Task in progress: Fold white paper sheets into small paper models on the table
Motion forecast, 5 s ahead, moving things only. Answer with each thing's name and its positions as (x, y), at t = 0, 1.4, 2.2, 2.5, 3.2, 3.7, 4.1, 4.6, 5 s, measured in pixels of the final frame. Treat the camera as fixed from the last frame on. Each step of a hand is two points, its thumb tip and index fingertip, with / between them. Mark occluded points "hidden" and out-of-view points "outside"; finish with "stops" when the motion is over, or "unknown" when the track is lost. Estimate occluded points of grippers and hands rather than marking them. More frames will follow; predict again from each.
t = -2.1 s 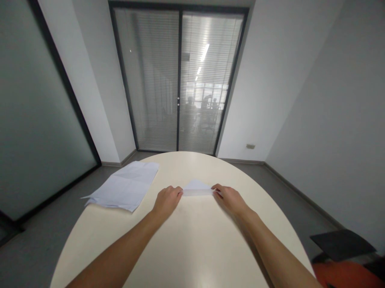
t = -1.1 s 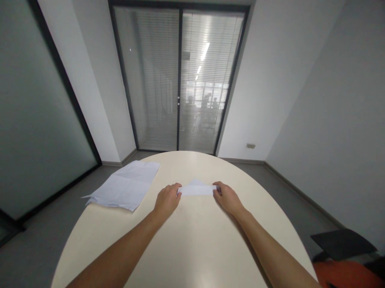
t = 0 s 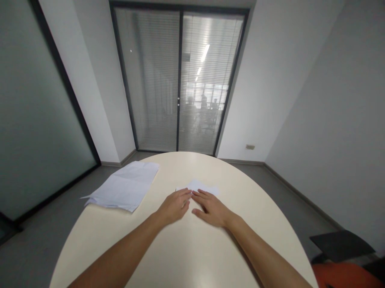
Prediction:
folded white paper: (197, 187) (194, 190) (193, 190) (193, 190) (192, 191) (192, 194) (192, 192) (193, 192) (197, 194)
left hand: (187, 201)/(193, 194) (185, 198)/(187, 193) (184, 198)/(187, 194) (184, 198)/(186, 194) (188, 202)/(191, 198) (189, 203)/(190, 203) (187, 198)/(188, 199) (190, 199)/(193, 200) (190, 200)/(195, 200)
right hand: (193, 212)/(189, 195) (206, 195)/(204, 193) (206, 194)/(206, 191) (207, 195)/(206, 191) (204, 200)/(200, 202) (202, 202)/(199, 203) (200, 202)/(198, 200) (199, 202)/(197, 193) (204, 200)/(200, 198)

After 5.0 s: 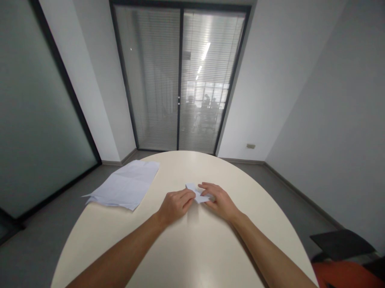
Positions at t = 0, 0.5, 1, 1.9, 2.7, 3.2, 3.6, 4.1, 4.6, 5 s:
left hand: (191, 199)/(196, 199) (188, 196)/(193, 195) (181, 185)/(179, 185) (179, 193)/(177, 196) (193, 204)/(195, 195) stops
right hand: (204, 199)/(201, 197) (207, 196)/(204, 193) (208, 190)/(206, 189) (211, 192)/(206, 192) (201, 202)/(195, 195) (213, 191)/(211, 193) (214, 191)/(215, 188) (214, 191)/(213, 186) (213, 191)/(211, 193) (209, 195)/(211, 199)

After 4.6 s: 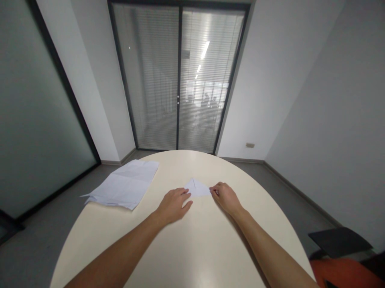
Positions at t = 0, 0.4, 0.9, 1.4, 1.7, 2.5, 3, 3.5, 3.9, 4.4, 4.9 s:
left hand: (191, 202)/(192, 195) (190, 201)/(191, 194) (179, 190)/(179, 192) (176, 191)/(177, 185) (177, 190)/(180, 186) (188, 196)/(182, 195) (190, 200)/(185, 192) (181, 194)/(183, 196) (180, 193)/(181, 196) (181, 192)/(182, 195) (179, 190)/(181, 191)
right hand: (212, 190)/(210, 192) (208, 194)/(211, 198) (207, 194)/(209, 193) (206, 194)/(208, 191) (206, 194)/(208, 191) (202, 196)/(203, 189) (196, 200)/(203, 185) (206, 194)/(205, 195) (206, 194)/(206, 197) (206, 192)/(205, 193) (209, 193)/(205, 187)

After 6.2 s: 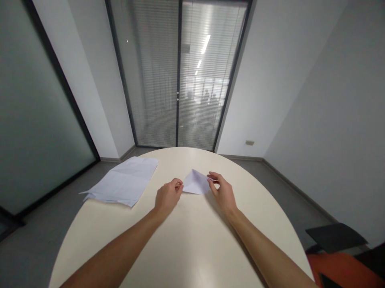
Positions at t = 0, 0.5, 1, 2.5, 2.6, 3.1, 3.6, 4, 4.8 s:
folded white paper: (196, 183) (193, 189) (194, 188) (196, 194) (197, 194) (193, 189) stops
left hand: (181, 186)/(181, 184) (182, 187)/(183, 184) (188, 194)/(191, 186) (191, 208)/(200, 204) (192, 209)/(199, 204) (191, 200)/(196, 197) (186, 192)/(190, 188) (188, 199)/(193, 195) (187, 196)/(190, 197)
right hand: (209, 180)/(208, 174) (200, 191)/(193, 190) (197, 202)/(190, 193) (200, 198)/(199, 183) (200, 197)/(200, 183) (199, 201)/(193, 190) (194, 209)/(191, 190) (197, 204)/(195, 188) (196, 217)/(188, 207)

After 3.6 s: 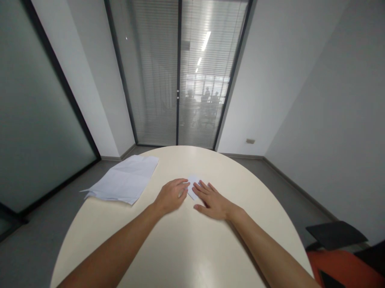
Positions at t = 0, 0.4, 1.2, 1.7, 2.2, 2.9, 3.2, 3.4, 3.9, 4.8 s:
left hand: (186, 191)/(191, 186) (189, 198)/(194, 194) (188, 195)/(191, 195) (187, 197)/(192, 196) (190, 201)/(194, 198) (190, 197)/(192, 198) (189, 195)/(191, 196) (187, 194)/(190, 194) (186, 189)/(187, 189) (183, 190)/(189, 189)
right hand: (195, 208)/(192, 188) (198, 203)/(196, 186) (197, 216)/(188, 205) (201, 200)/(197, 196) (200, 202)/(196, 197) (203, 196)/(199, 197) (205, 195)/(202, 195) (205, 193)/(203, 195) (204, 188)/(202, 189) (205, 189)/(198, 186)

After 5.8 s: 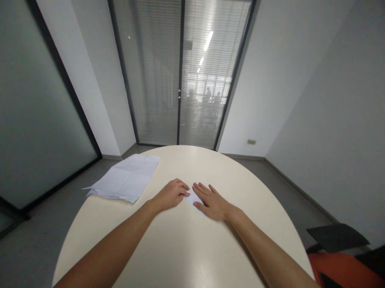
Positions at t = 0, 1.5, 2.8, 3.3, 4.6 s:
right hand: (195, 204)/(192, 187) (194, 207)/(191, 188) (203, 202)/(200, 200) (198, 201)/(195, 188) (200, 200)/(195, 189)

